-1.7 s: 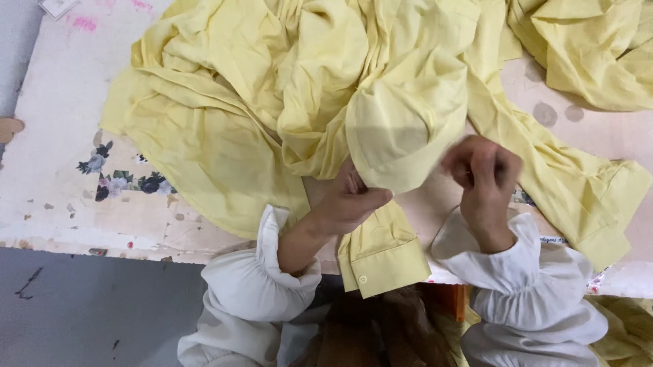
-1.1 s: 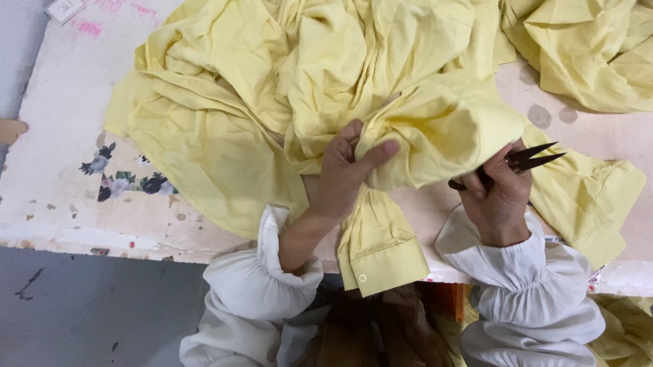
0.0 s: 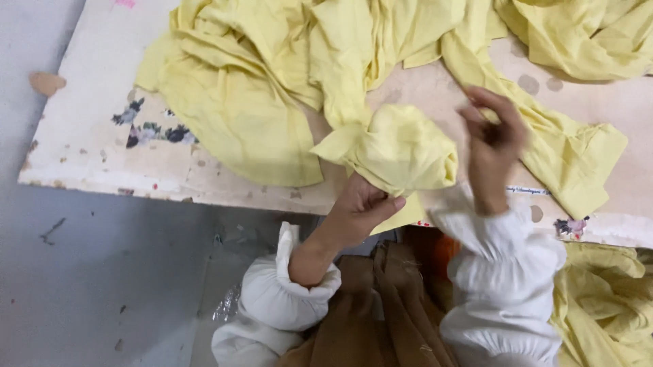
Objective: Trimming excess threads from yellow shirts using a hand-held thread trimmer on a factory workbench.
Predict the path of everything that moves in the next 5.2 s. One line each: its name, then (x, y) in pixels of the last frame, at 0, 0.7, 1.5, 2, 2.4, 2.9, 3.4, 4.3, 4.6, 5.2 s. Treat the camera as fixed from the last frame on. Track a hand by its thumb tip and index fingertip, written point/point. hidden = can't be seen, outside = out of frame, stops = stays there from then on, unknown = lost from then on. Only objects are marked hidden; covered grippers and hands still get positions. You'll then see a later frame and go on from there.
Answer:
yellow long-sleeved shirt: (332, 71) (349, 128) (351, 123) (356, 121) (360, 120) (328, 70) (331, 77) (356, 88) (353, 96) (360, 97)
dark thread trimmer: (490, 131) (473, 241) (443, 242) (440, 246) (464, 264) (456, 172) (503, 131) (497, 225) (503, 264) (464, 228)
left hand: (405, 195)/(412, 153) (415, 236)/(388, 209) (415, 241)/(410, 237) (414, 243)/(410, 232) (412, 239)/(419, 236) (364, 204)/(364, 195) (358, 167)/(377, 111) (362, 231)/(386, 223) (390, 237)/(382, 230) (396, 243)/(402, 245)
right hand: (457, 108)/(469, 88) (431, 221)/(434, 222) (438, 234)/(453, 242) (423, 244)/(441, 229) (441, 240)/(457, 235) (434, 168)/(437, 129) (483, 142)/(500, 153) (456, 189)/(469, 194) (470, 222)/(486, 223) (463, 228)/(463, 211)

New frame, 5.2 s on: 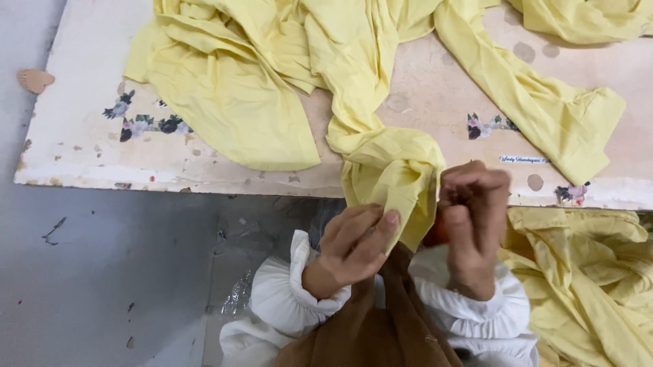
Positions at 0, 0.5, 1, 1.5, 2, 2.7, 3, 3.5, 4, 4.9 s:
yellow long-sleeved shirt: (347, 71) (346, 72) (348, 87) (356, 88) (356, 88) (353, 87) (355, 87) (357, 84) (349, 88) (355, 81)
dark thread trimmer: (459, 197) (442, 210) (449, 223) (460, 242) (463, 244) (477, 225) (483, 216) (526, 230) (509, 247) (529, 248)
left hand: (393, 217)/(398, 217) (395, 221)/(407, 220) (360, 160)/(355, 160) (404, 203)/(411, 211) (407, 216)/(414, 220) (429, 209)/(423, 210) (428, 214)/(427, 213) (424, 209)/(415, 198) (415, 204)/(417, 195) (410, 185)/(392, 205)
right hand: (458, 197)/(457, 181) (430, 209)/(438, 197) (417, 209)/(431, 214) (414, 206)/(429, 213) (428, 206)/(427, 211) (429, 215)/(433, 212) (442, 210)/(442, 201) (479, 208)/(494, 191) (513, 280)/(467, 230) (490, 220)/(495, 208)

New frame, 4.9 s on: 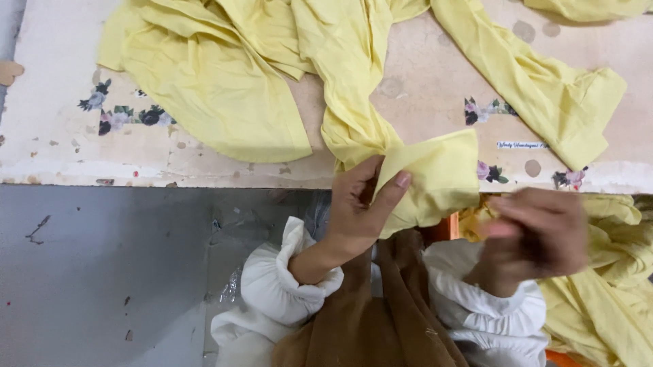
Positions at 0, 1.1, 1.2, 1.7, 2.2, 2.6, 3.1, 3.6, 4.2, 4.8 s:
yellow long-sleeved shirt: (347, 66) (353, 70) (348, 73) (347, 75) (352, 78) (352, 75) (351, 75) (350, 78) (355, 88) (357, 89)
dark thread trimmer: (531, 243) (535, 222) (574, 203) (533, 233) (485, 235) (495, 233) (491, 230) (509, 209) (499, 226) (486, 232)
left hand: (407, 178)/(388, 200) (415, 210)/(414, 219) (415, 217)/(404, 226) (414, 230)/(408, 239) (417, 238)/(413, 241) (420, 230)/(412, 236) (420, 238)/(414, 237) (423, 234)/(414, 238) (428, 222)/(421, 208) (424, 220)/(419, 209)
right hand: (491, 214)/(495, 201) (528, 190)/(510, 198) (567, 165)/(555, 188) (486, 215)/(488, 221) (457, 200)/(449, 209) (453, 231)/(459, 210) (480, 204)/(476, 212) (472, 190)/(500, 179) (460, 190)/(454, 192) (424, 214)/(440, 196)

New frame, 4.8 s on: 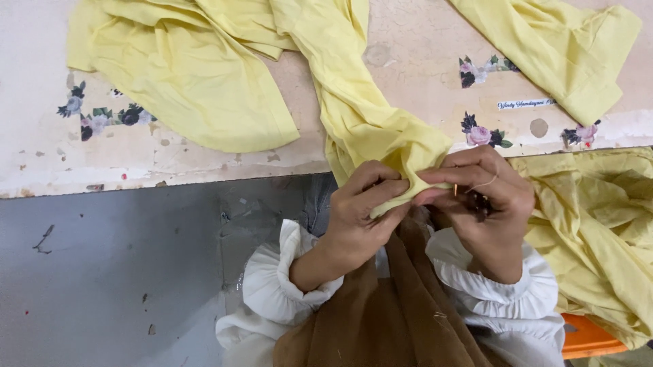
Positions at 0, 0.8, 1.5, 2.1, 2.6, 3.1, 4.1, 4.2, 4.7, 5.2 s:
yellow long-sleeved shirt: (332, 61) (329, 63) (326, 55) (242, 70) (250, 102) (308, 121) (245, 147) (247, 147) (244, 144) (251, 134)
dark thread trimmer: (480, 204) (473, 200) (524, 131) (501, 158) (410, 189) (393, 212) (324, 210) (319, 218) (335, 213) (329, 191)
left hand: (414, 197)/(406, 186) (408, 194)/(399, 180) (404, 196)/(390, 184) (373, 181)/(339, 142) (316, 179)/(316, 166) (340, 218)/(322, 175) (288, 234)/(295, 224) (287, 235)/(294, 225) (290, 234)/(291, 220) (261, 218)/(272, 220)
right hand: (413, 191)/(428, 170) (413, 208)/(432, 176) (506, 95)/(509, 105) (473, 138)/(486, 127) (369, 172)/(373, 166) (364, 191)/(360, 187) (323, 218)/(332, 198) (316, 224)/(326, 202) (317, 228)/(326, 203) (304, 199)/(298, 162)

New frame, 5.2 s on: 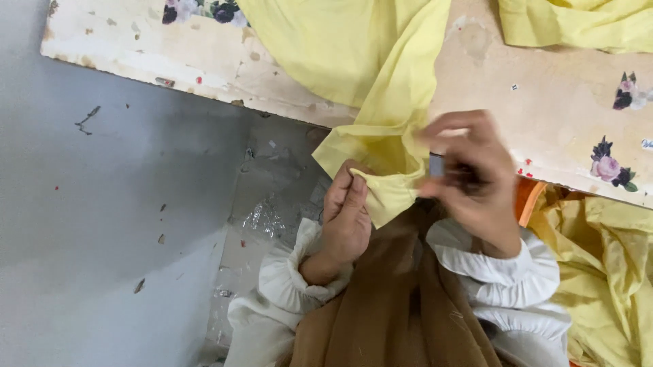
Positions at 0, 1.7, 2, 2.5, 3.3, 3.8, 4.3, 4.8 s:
yellow long-sleeved shirt: (393, 76) (407, 55) (404, 58) (402, 64) (410, 60) (416, 55) (403, 56) (412, 55)
dark thread trimmer: (464, 175) (518, 203) (484, 209) (474, 206) (520, 208) (485, 206) (542, 151) (499, 193)
left hand: (359, 177)/(369, 183) (376, 182)/(382, 173) (381, 185)/(376, 173) (340, 174)/(347, 167) (363, 174)/(363, 165) (384, 194)/(360, 170) (380, 198)/(349, 178) (399, 183)/(398, 182)
right hand: (428, 175)/(435, 129) (472, 184)/(467, 177) (445, 177)/(436, 193) (420, 186)/(427, 174) (482, 190)/(465, 191) (434, 176)/(440, 178) (525, 101)/(519, 110) (463, 165)/(445, 183)

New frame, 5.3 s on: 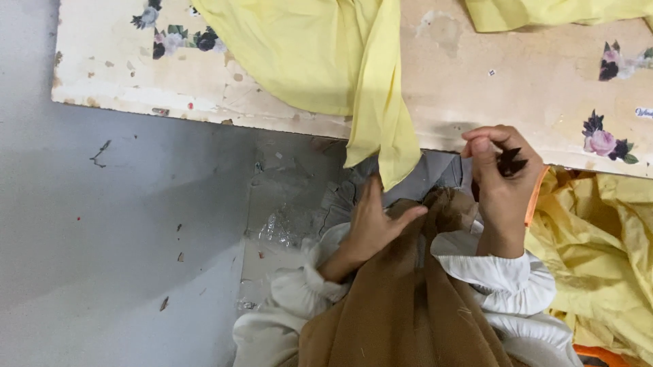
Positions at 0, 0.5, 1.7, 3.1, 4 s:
yellow long-sleeved shirt: (362, 66) (368, 70) (381, 62) (398, 61) (401, 62)
dark thread trimmer: (507, 163) (472, 211) (481, 199) (530, 199) (486, 182)
left hand: (416, 207)/(385, 171) (387, 196)/(398, 170) (418, 203)/(397, 171) (402, 190)/(399, 156) (384, 198)/(379, 157)
right hand: (478, 135)/(467, 137) (422, 199)/(447, 161) (413, 186)/(437, 168) (494, 171)/(477, 181) (468, 203)/(497, 162)

